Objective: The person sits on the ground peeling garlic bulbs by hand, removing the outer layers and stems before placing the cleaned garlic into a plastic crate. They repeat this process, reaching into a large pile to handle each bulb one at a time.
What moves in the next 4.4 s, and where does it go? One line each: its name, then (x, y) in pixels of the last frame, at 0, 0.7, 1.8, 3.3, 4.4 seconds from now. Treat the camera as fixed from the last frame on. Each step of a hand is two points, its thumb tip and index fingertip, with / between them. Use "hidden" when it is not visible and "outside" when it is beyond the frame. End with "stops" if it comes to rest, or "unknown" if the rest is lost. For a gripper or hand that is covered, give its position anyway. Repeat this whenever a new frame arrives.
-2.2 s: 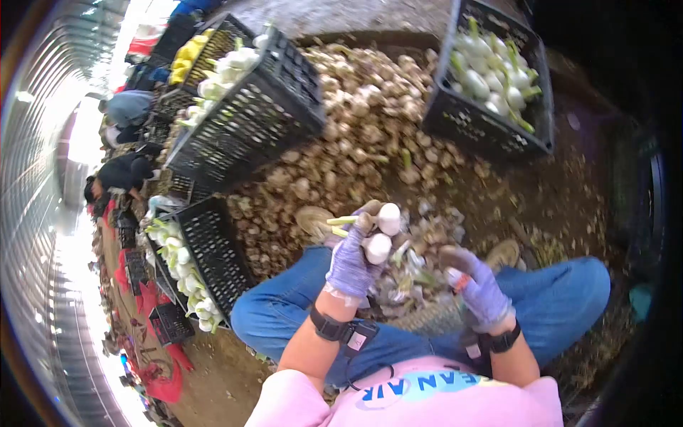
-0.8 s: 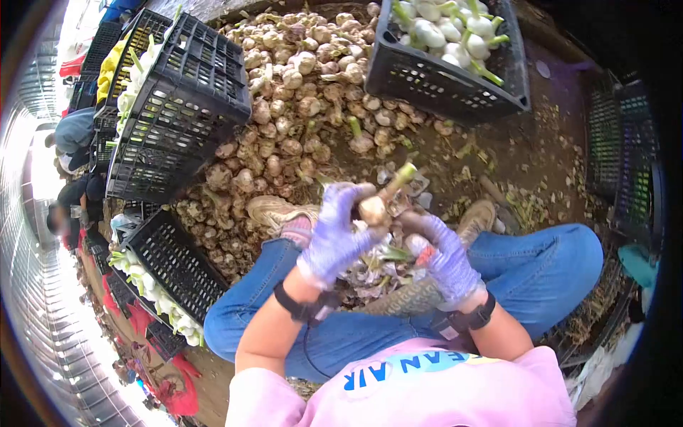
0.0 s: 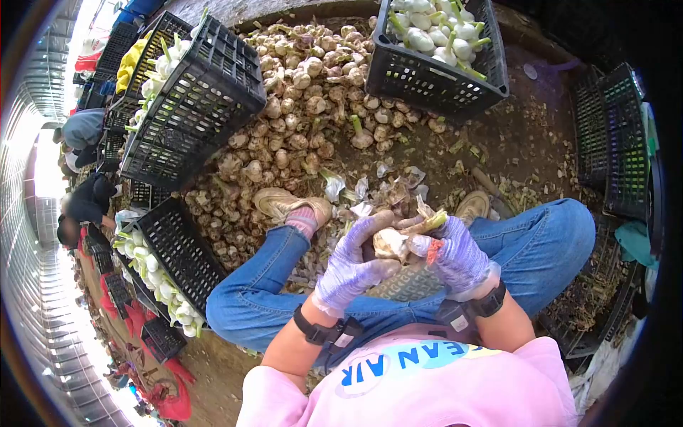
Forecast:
small garlic bulb with stem: (391, 244) (393, 236) (390, 194) (376, 257) (367, 251)
left hand: (398, 269)/(388, 217) (371, 218)/(388, 215) (373, 188)/(381, 182) (403, 267)/(379, 209) (384, 241)/(387, 217)
right hand: (407, 240)/(397, 231) (418, 231)/(403, 220) (399, 217)/(399, 203) (418, 229)/(410, 216) (453, 220)/(409, 216)

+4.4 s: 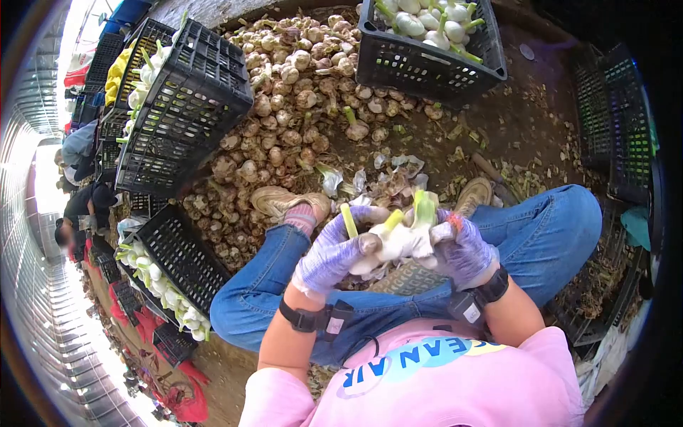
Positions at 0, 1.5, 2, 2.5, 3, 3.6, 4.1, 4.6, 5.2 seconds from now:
small garlic bulb with green stem: (379, 135) (379, 135) (378, 125) (388, 167) (391, 235) (389, 231) (392, 227) (391, 217) (392, 228)
left hand: (379, 244)/(382, 216) (144, 88)/(153, 84) (389, 140)/(383, 125) (399, 177)/(392, 163) (399, 257)/(393, 220) (391, 244)/(382, 207) (376, 212)/(390, 203) (385, 221)/(382, 191) (379, 232)/(379, 206)
right hand: (452, 219)/(406, 214) (415, 222)/(404, 203) (421, 193)/(408, 179) (420, 187)/(415, 171) (411, 223)/(404, 210) (414, 239)/(408, 219) (410, 236)/(404, 219) (424, 223)/(410, 212) (409, 235)/(402, 206)

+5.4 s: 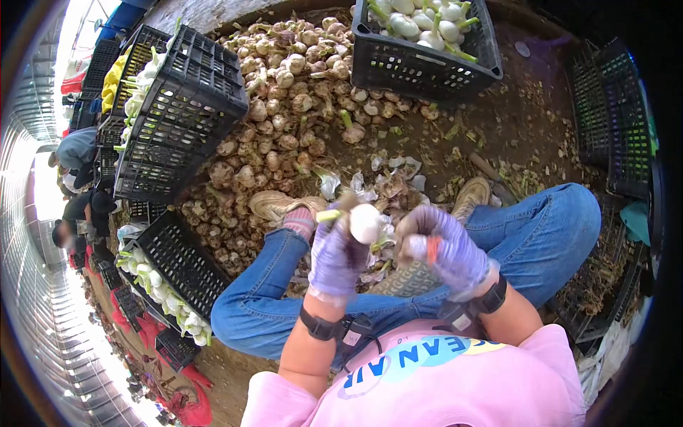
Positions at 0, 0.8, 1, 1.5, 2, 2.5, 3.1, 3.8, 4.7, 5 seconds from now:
small garlic bulb with green stem: (365, 223) (381, 209) (381, 215) (385, 219) (290, 172) hidden hidden hidden hidden hidden
large garlic bulb with thick green stem: (353, 132) (353, 132) (353, 132) (353, 132) (353, 132) (353, 132) (356, 134) (388, 241) (371, 234) (379, 230)
left hand: (342, 215)/(345, 195) (361, 214)/(368, 203) (375, 221)/(368, 210) (368, 220)/(376, 213) (263, 173)/(285, 162) (261, 106)/(265, 105) (365, 135)/(347, 131) (401, 267)/(379, 210) (334, 223)/(373, 205) (363, 226)/(368, 202)
right hand: (406, 248)/(399, 235) (396, 232)/(398, 203) (404, 228)/(403, 207) (406, 224)/(406, 216) (415, 205)/(411, 204) (415, 213)/(408, 201) (411, 187)/(406, 175) (405, 228)/(401, 213) (420, 217)/(409, 213) (413, 227)/(414, 200)

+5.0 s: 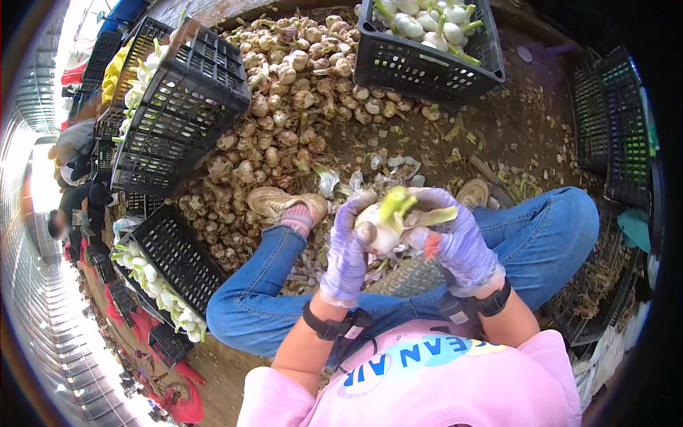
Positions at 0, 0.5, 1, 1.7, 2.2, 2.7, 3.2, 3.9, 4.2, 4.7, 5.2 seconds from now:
large garlic bulb with thick green stem: (381, 227) (383, 230) (370, 231) (380, 242) (381, 233) (361, 227) (356, 228) (329, 209) (350, 198) (390, 4) hidden
left hand: (366, 222)/(370, 199) (353, 225)/(366, 199) (377, 263)/(367, 195) (383, 272)/(372, 209) (387, 258)/(373, 203) (331, 232)/(348, 201) (364, 219)/(363, 203) (313, 209)/(326, 192) (321, 190)/(336, 178) (349, 42)/(352, 30) (302, 144)/(283, 135)
right hand: (416, 225)/(417, 198) (423, 211)/(412, 205) (453, 180)/(452, 166) (413, 228)/(404, 219) (404, 238)/(404, 227) (467, 182)/(460, 179) (398, 255)/(399, 187) (376, 271)/(371, 257) (387, 241)/(382, 221) (394, 228)/(388, 226) (398, 204)/(393, 191)

